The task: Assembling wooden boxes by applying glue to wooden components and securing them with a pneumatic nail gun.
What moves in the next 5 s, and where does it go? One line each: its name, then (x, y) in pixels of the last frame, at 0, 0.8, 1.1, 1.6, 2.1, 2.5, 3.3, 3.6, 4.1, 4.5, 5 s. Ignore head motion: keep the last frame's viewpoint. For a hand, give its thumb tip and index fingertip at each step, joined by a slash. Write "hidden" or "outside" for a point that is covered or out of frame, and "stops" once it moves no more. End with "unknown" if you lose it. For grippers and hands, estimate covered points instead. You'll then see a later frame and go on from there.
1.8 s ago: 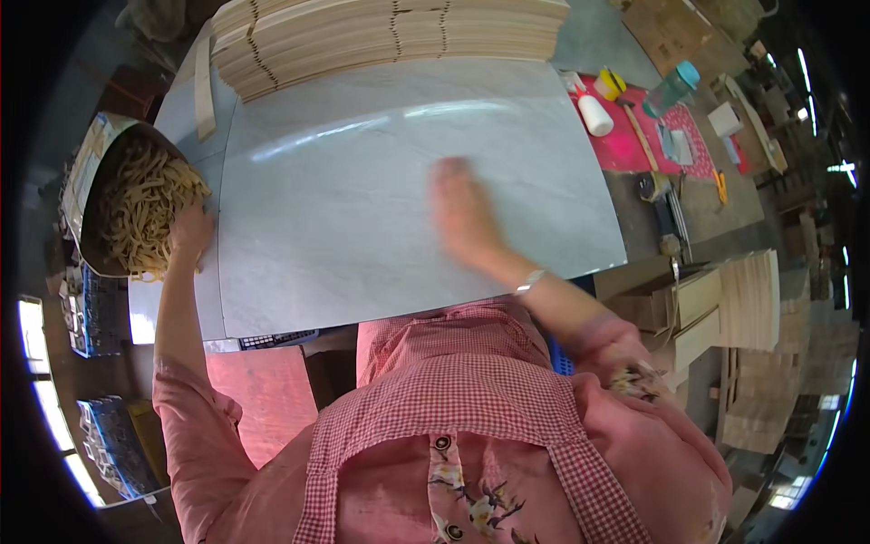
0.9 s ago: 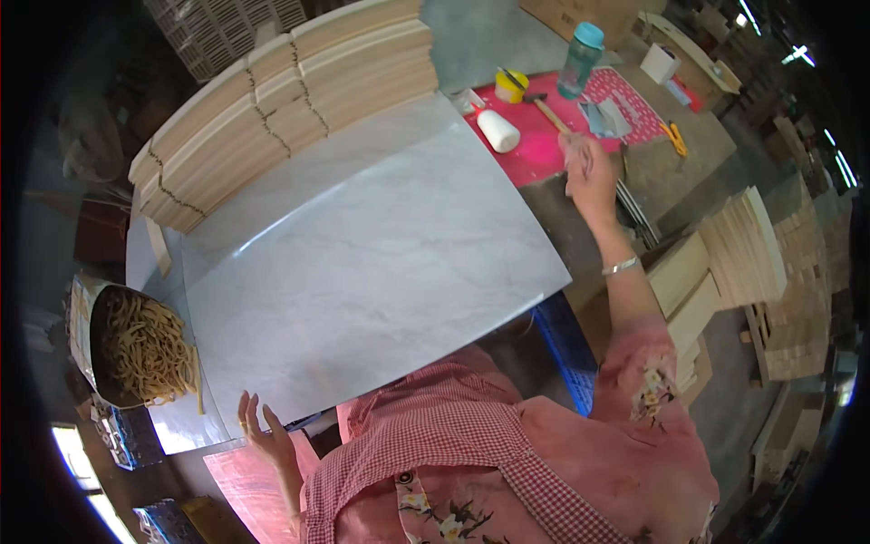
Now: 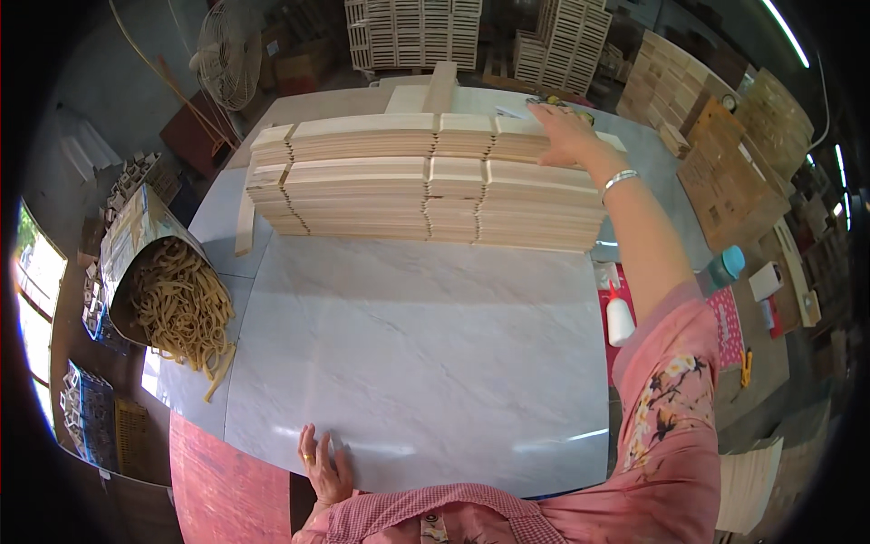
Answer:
large wooden-handled hammer: (666, 326) (666, 326) (666, 326) (666, 326) (666, 326) (666, 326) (668, 322) (703, 359) (719, 402) (719, 402) hidden
small hammer: (698, 379) (698, 379) (698, 379) (698, 379) (698, 379) (698, 379) (698, 379) (697, 380) (694, 380) (694, 377) (724, 348)
pneumatic nail gun: (673, 415) (673, 415) (673, 415) (673, 415) (660, 412) (643, 419) (641, 431) stops
grooved wooden slat: (428, 121) (425, 118) (433, 123) (448, 298) (421, 344) (412, 357) (413, 379) stops
left hand: (340, 452)/(332, 436) (345, 456)/(337, 439) (348, 368)/(331, 338) (336, 279)/(351, 276) (338, 355)/(350, 354) (334, 371)/(347, 378) (336, 431)/(353, 438) (356, 440)/(367, 446) (373, 446)/(383, 449) (375, 441)/(383, 442) (370, 443)/(377, 442)
right hand: (548, 148)/(537, 103) (545, 150)/(539, 124) (568, 166)/(564, 136) (539, 343)/(545, 317) (650, 429)/(671, 417) (632, 442)/(645, 446) (670, 351)/(675, 355) (692, 396)/(699, 398) (684, 408)/(691, 409) (687, 398)/(690, 398) (728, 367)/(736, 368)

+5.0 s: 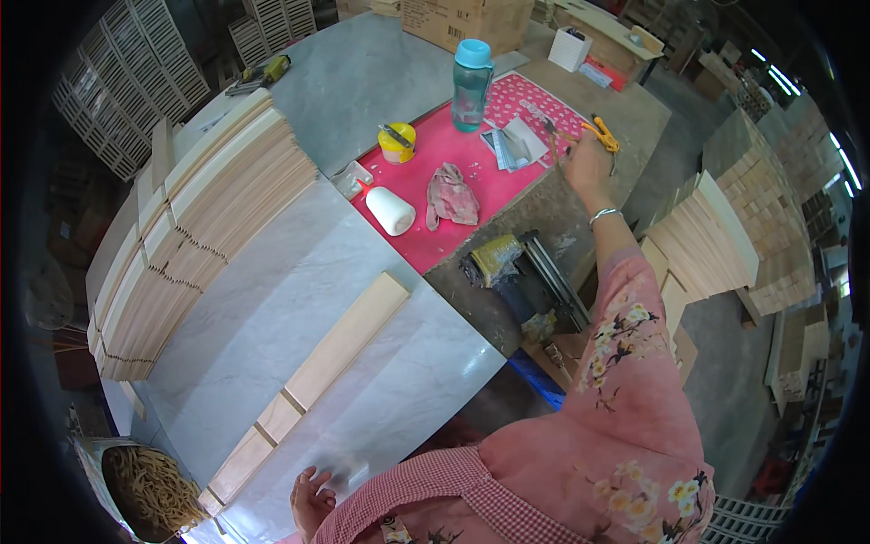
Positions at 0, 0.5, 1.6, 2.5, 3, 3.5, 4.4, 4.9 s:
pink cloth glove: (451, 196) (451, 196) (451, 196) (451, 196) (440, 194) (465, 168) stops
large wooden-handled hammer: hidden hidden (569, 151) (594, 187) stops
small hammer: (553, 137) (532, 131) (548, 138) hidden hidden hidden hidden hidden
pneumatic nail gun: (517, 283) (517, 283) (517, 283) (537, 235) (555, 208) stops
grooved wooden slat: (299, 393) (299, 393) (299, 393) (299, 393) (299, 393) (299, 393) (269, 380) (322, 418)
left hand: (300, 475)/(310, 468) (308, 480)/(319, 474) (307, 481)/(317, 477) (310, 486)/(316, 477) (319, 491)/(322, 480) (245, 483)/(210, 456) (228, 463)/(210, 444) (262, 487)/(240, 468)
right hand: (574, 151)/(584, 145) (548, 126)/(553, 124) (575, 143)/(582, 140) (536, 267)/(542, 230) (445, 210)/(452, 184) (380, 322)/(335, 292) (381, 305)/(356, 284) (416, 346)/(391, 324)

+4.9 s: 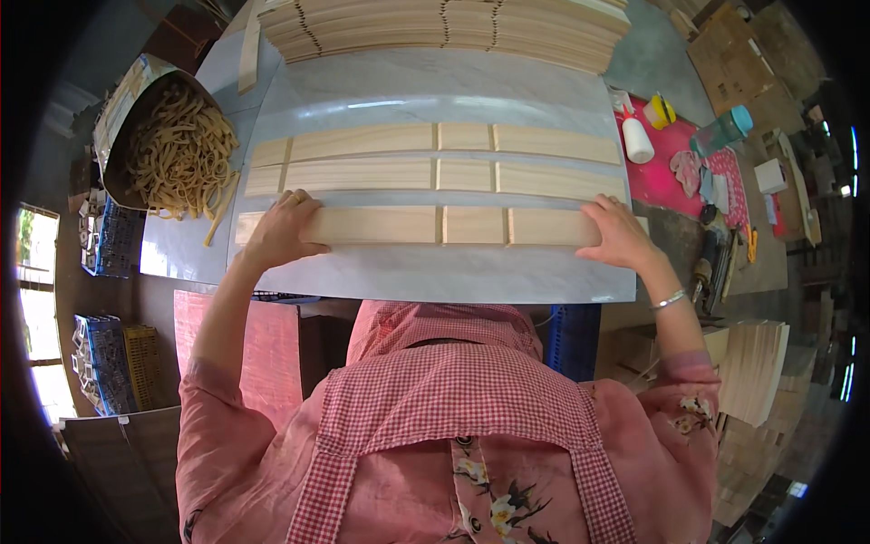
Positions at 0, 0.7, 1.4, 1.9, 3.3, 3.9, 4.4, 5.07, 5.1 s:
grooved wooden slat: (432, 224) (446, 219) (458, 263) (457, 260) (436, 262) (445, 262) (439, 267) stops
grooved wooden slat: hidden hidden (455, 222) (455, 222) (434, 225) (445, 227) (438, 231) stops
left hand: (315, 230)/(316, 195) (329, 249)/(315, 210) (313, 290)/(303, 258) (264, 254)/(241, 234) (268, 221)/(250, 211) (262, 221)/(243, 207) (267, 188)/(252, 184) (264, 181)/(247, 176) (263, 179)/(246, 174)
right hand: (585, 235)/(585, 204) (578, 253)/(590, 219) (583, 282)/(592, 257) (626, 259)/(639, 245) (626, 218)/(633, 210) (625, 218)/(629, 211) (622, 189)/(626, 185) (625, 178)/(629, 177) (625, 176)/(629, 175)

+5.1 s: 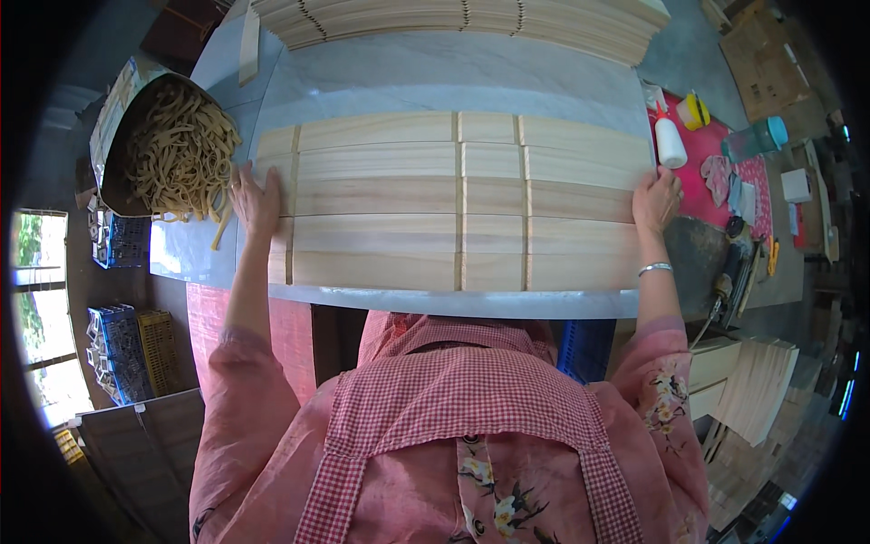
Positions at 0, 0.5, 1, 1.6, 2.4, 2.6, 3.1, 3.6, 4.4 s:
white glue bottle with red nozzle: (669, 143) (669, 143) (669, 143) (669, 143) (669, 143) (666, 137) (670, 122) (556, 88) (573, 233)
grooved wooden slat: (455, 271) (455, 271) (455, 271) (456, 263) (449, 194) stops
grooved wooden slat: (453, 126) (453, 126) (453, 126) (460, 122) (456, 72) stops
grooved wooden slat: (455, 159) (456, 162) (452, 161) (456, 98) stops
darker grooved wooden slat: (455, 194) (456, 199) (455, 199) (448, 133) stops
grooved wooden slat: (455, 233) (455, 233) (455, 233) (454, 229) (448, 165) stops
left hand: (269, 174)/(251, 169) (274, 163)/(260, 153) (279, 166)/(259, 152) (439, 282)/(446, 225) (432, 215)/(439, 162) (428, 213)/(436, 162) (435, 207)/(440, 154) unknown
right hand: (655, 178)/(659, 176) (643, 168)/(649, 167) (637, 167)/(647, 164) (475, 125)/(481, 108) (543, 96)/(548, 71) (656, 149)/(675, 143) (669, 125)/(674, 132) (557, 86)/(571, 99) (580, 235)/(596, 230)

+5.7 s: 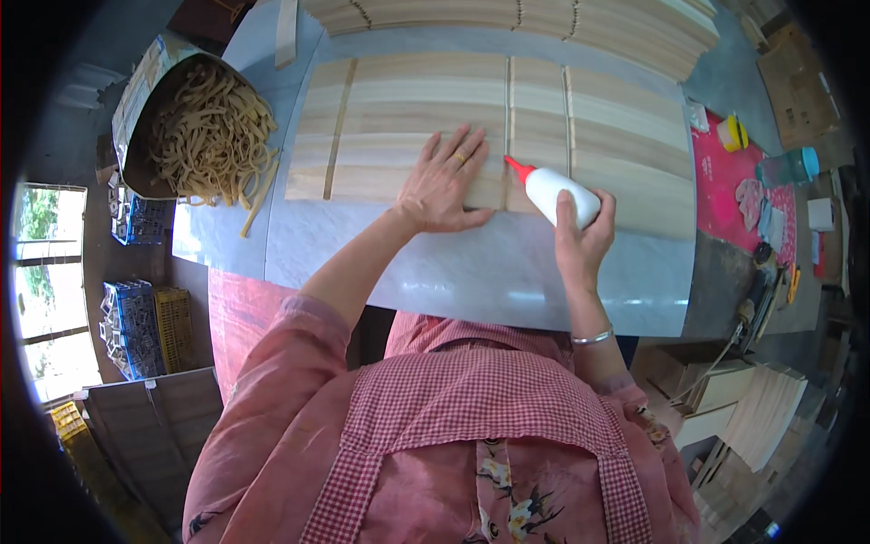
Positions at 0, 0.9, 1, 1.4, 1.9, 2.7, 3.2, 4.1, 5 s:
white glue bottle with red nozzle: (559, 196) (432, 100) (401, 78) (377, 63) (363, 143) (348, 167) (266, 157) (274, 119) (294, 73)
left hand: (483, 211)/(483, 146) (343, 111)/(338, 85) (338, 106)/(333, 82) (340, 106)/(338, 84) (335, 135)/(330, 109) (295, 149)/(294, 128) (265, 155)/(265, 135) (264, 157)/(263, 137) (263, 159)/(262, 141)
right hand: (563, 198)/(584, 194) (458, 95)/(475, 95) (422, 73)/(444, 77) (392, 63)/(420, 63) (382, 139)/(410, 128) (385, 150)/(412, 133) (293, 134)/(302, 105) (301, 98)/(302, 72) (316, 59)/(321, 32)

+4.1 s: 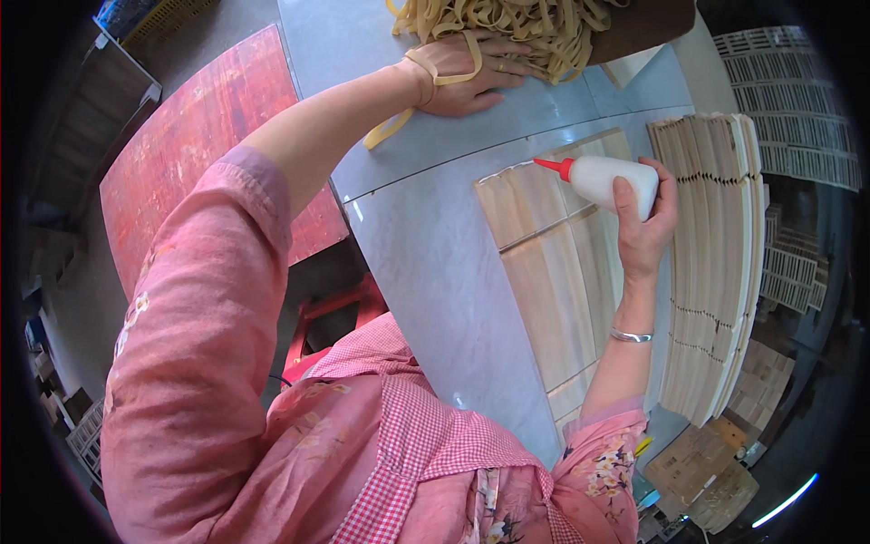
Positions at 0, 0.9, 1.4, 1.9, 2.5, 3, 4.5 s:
white glue bottle with red nozzle: (610, 184) (648, 171) (664, 165) (670, 167) (638, 189) (606, 202) (600, 470)
right hand: (618, 180)/(641, 162) (651, 167)/(674, 157) (664, 160)/(689, 156) (670, 161)/(693, 165) (647, 184)/(662, 182) (616, 198)/(636, 189) (583, 463)/(592, 462)

